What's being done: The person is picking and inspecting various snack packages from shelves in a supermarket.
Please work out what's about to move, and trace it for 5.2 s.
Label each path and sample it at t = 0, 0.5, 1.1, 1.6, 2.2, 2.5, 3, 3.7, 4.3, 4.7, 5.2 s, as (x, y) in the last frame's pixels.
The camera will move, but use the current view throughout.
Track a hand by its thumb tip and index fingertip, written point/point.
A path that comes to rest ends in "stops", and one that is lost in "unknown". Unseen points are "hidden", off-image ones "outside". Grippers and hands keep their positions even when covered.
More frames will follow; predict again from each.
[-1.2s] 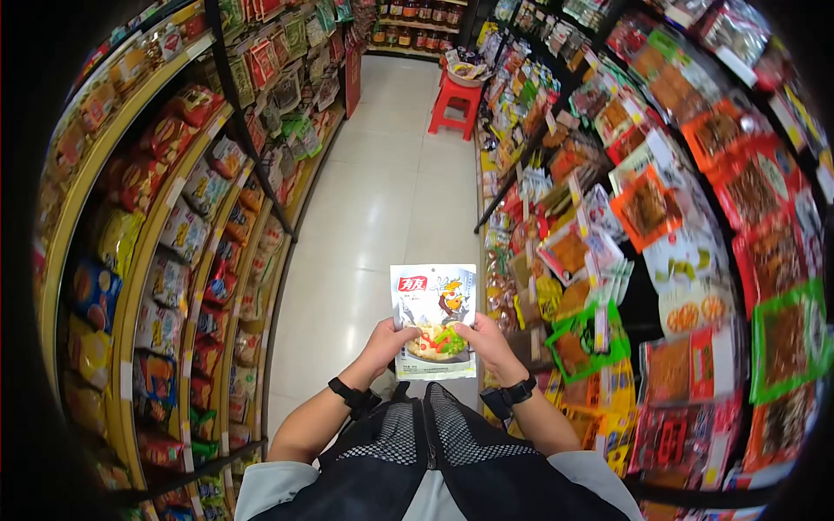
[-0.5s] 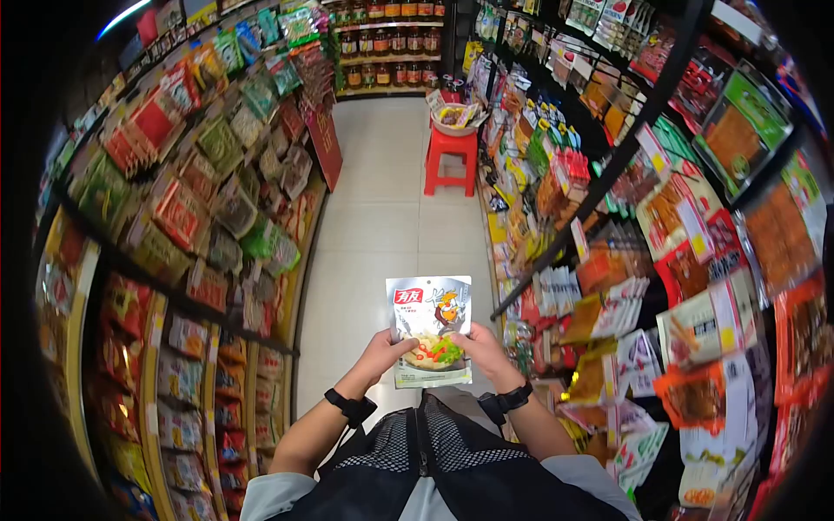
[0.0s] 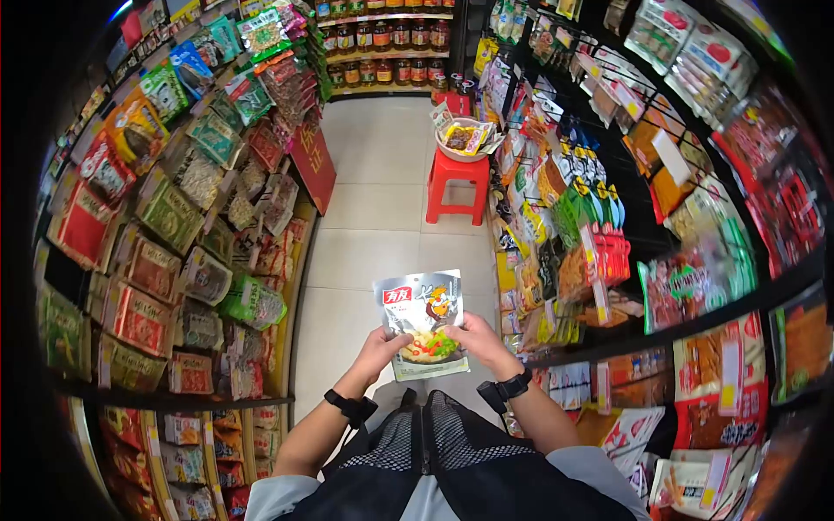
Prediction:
silver chicken feet snack pouch: (424, 324) (438, 182) (440, 114) (460, 114) (462, 131) stops
white Loverplum dried plum pouch: (440, 117) (440, 117) (440, 117) (440, 117) (440, 117) (443, 121) (448, 104) (456, 72) (450, 77) (442, 74) (466, 45)
left hand: (410, 337)/(413, 332) (423, 182)/(426, 183) (432, 110)/(434, 113) (452, 105)/(455, 108) (460, 118)/(461, 120) (447, 110)/(449, 112) (452, 95)/(454, 99) (450, 66)/(454, 72) (437, 70)/(444, 76) (423, 65)/(431, 71) (443, 39)/(454, 43)
right hand: (446, 329)/(438, 322) (452, 183)/(449, 183) (450, 115)/(448, 118) (466, 118)/(465, 122) (463, 138)/(464, 143) (445, 129)/(452, 134) (438, 107)/(448, 107) (469, 71)/(468, 75) (428, 77)/(438, 82) (419, 73)/(429, 78) (442, 47)/(452, 51)

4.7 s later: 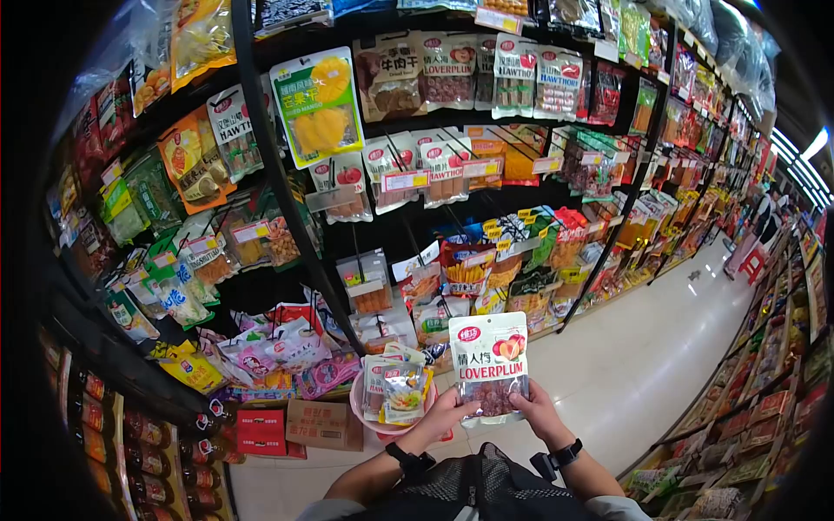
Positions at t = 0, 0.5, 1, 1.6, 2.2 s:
white Loverplum dried plum pouch: (490, 367) (476, 313) (499, 105) (502, 77) (450, 69)
left hand: (479, 404)/(480, 390) (460, 359)/(458, 340) (488, 131)/(485, 122) (495, 101)/(489, 95) (438, 90)/(432, 93)
right hand: (511, 396)/(508, 382) (504, 347)/(498, 332) (531, 124)/(517, 121) (525, 96)/(511, 94) (463, 86)/(458, 90)

